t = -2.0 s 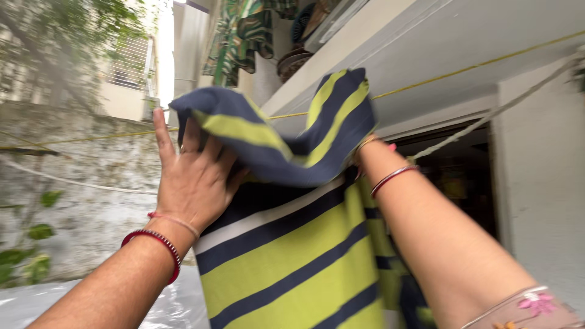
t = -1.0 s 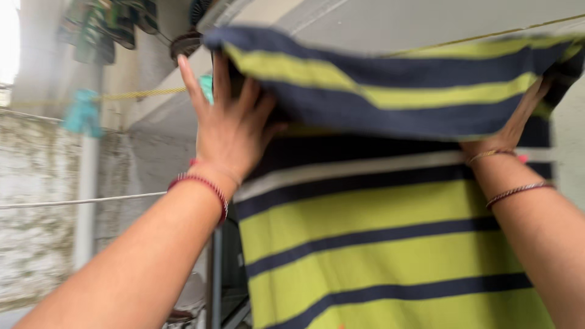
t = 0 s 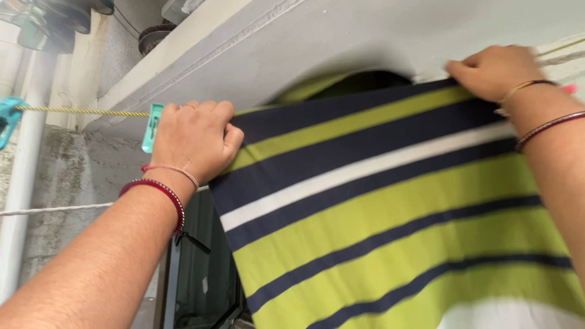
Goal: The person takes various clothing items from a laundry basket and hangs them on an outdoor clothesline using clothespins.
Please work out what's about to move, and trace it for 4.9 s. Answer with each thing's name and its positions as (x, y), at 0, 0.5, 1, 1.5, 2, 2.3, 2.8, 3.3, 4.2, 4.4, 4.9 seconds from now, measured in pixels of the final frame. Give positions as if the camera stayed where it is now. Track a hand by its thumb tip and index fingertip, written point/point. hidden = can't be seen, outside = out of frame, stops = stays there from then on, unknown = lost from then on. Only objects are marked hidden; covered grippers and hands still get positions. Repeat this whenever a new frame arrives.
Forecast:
green and navy striped shirt: (388, 206) (388, 217) (394, 241) (382, 246) stops
teal clothespin: (153, 128) (153, 128) (153, 128) (149, 127) (193, 127) (309, 93) (329, 93) (350, 94) stops
teal clothespin: hidden hidden hidden (138, 216) (138, 216) (138, 216) (138, 216) (138, 216) (143, 207) (145, 205) (132, 231)
left hand: (228, 124)/(220, 126) (210, 128)/(205, 117) (174, 120)/(165, 59) (115, 110)/(135, 139) (174, 153)/(155, 136) (291, 70)/(290, 61) (372, 108)/(367, 66) (134, 83)/(123, 94) (152, 227)/(138, 234) (153, 209)/(149, 217) (138, 250)/(133, 247)
right hand: (451, 67)/(462, 67) (509, 76)/(513, 52) (299, 83)/(302, 89) (336, 106)/(323, 100) (340, 129)/(335, 103) (356, 137)/(360, 79) (377, 147)/(401, 51) outside (280, 205)/(294, 200) (284, 191)/(291, 194) (191, 243)/(195, 231)

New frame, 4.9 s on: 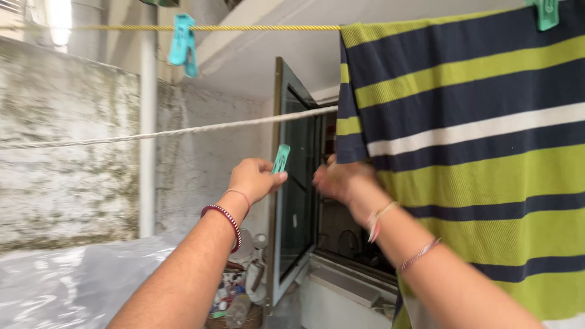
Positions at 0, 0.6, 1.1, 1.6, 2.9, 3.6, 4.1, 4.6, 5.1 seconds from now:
teal clothespin: (281, 159) (23, 198) outside hidden hidden hidden hidden hidden hidden
pale yellow clothespin: hidden (65, 239) outside outside hidden hidden hidden hidden hidden
left hand: (284, 175)/(275, 174) (14, 221)/(14, 203) outside outside unknown
right hand: (330, 172)/(329, 163) (81, 250)/(96, 234) outside outside unknown

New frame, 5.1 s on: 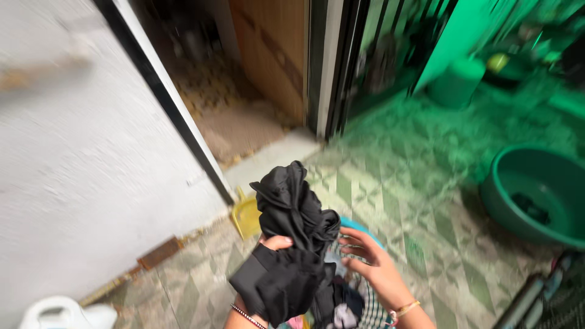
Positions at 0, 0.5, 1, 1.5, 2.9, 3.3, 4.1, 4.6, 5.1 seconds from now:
black pants: (288, 242) (281, 150) (225, 128) (322, 163) outside outside hidden hidden hidden
left hand: (288, 242)/(297, 216) (201, 221)/(200, 123) (33, 154)/outside (122, 82)/outside unknown
right hand: (350, 264)/(345, 234) (382, 191)/(391, 152) unknown

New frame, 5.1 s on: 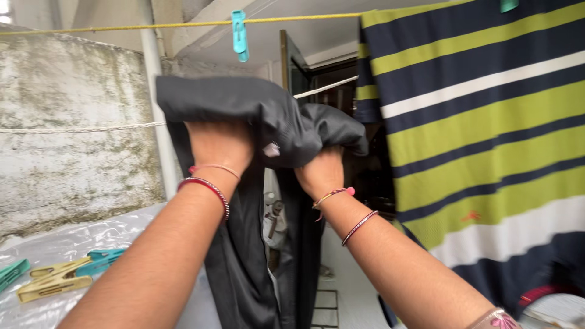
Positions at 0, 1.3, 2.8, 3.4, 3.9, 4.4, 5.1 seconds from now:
black pants: (265, 160) (351, 180) outside hidden hidden hidden hidden
left hand: (242, 110)/(234, 94) (325, 146)/(308, 133) outside unknown
right hand: (297, 155)/(302, 140) (374, 115)/(375, 108) outside unknown

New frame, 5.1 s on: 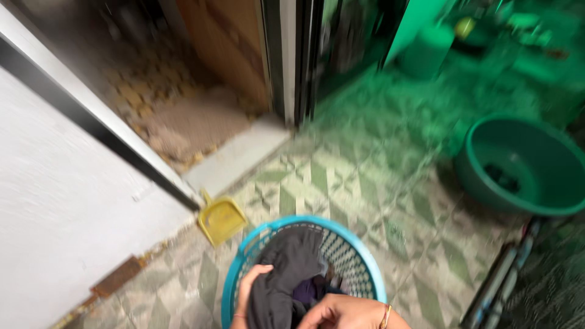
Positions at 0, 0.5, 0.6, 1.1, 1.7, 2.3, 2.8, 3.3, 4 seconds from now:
dark gray T-shirt: (285, 274) (325, 180) (313, 200) (264, 159) (175, 124) (210, 143) (211, 104) (178, 93) (294, 92)
left hand: (264, 269)/(286, 273) outside/(331, 52) unknown

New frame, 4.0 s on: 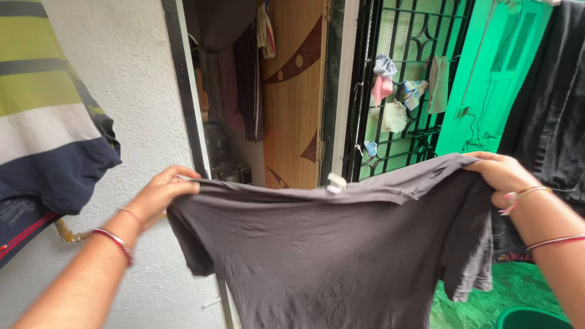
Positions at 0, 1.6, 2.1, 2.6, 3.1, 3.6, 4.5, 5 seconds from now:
dark gray T-shirt: (329, 247) (314, 70) (318, 133) (335, 85) (284, 42) (312, 82) outside outside
left hand: (191, 189)/(194, 180) (220, 128)/(221, 101) (160, 75)/(187, 56) (212, 67)/(183, 23) (164, 14)/outside (179, 2)/(224, 6) (486, 53)/(548, 48) outside
right hand: (466, 161)/(459, 156) (383, 133)/(411, 94) (419, 105)/(458, 63) (433, 50)/(469, 8) outside (416, 54)/(451, 25) outside unknown

